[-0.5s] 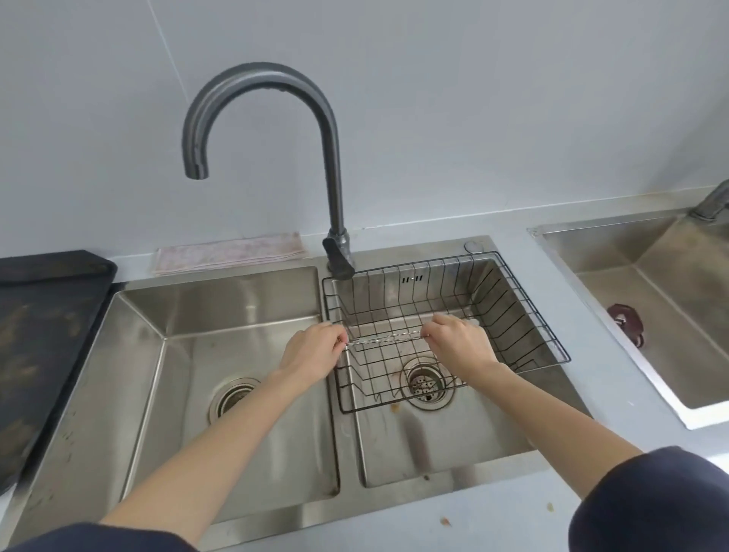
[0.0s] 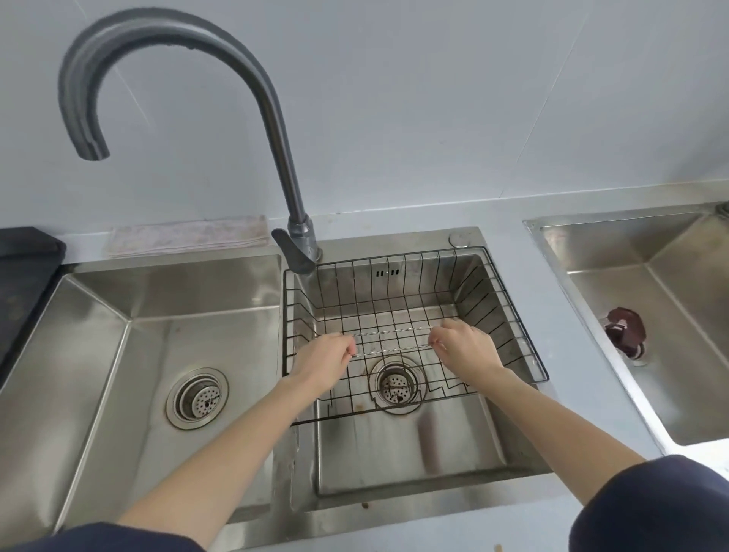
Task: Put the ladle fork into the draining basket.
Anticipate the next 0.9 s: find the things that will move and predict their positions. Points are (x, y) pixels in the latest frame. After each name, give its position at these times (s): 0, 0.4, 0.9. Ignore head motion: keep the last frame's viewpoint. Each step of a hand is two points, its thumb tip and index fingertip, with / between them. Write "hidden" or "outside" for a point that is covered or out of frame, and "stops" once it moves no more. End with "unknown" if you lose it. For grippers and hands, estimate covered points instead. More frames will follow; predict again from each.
right hand: (437, 337)/(431, 339) (432, 344)/(428, 348) (434, 352)/(427, 351)

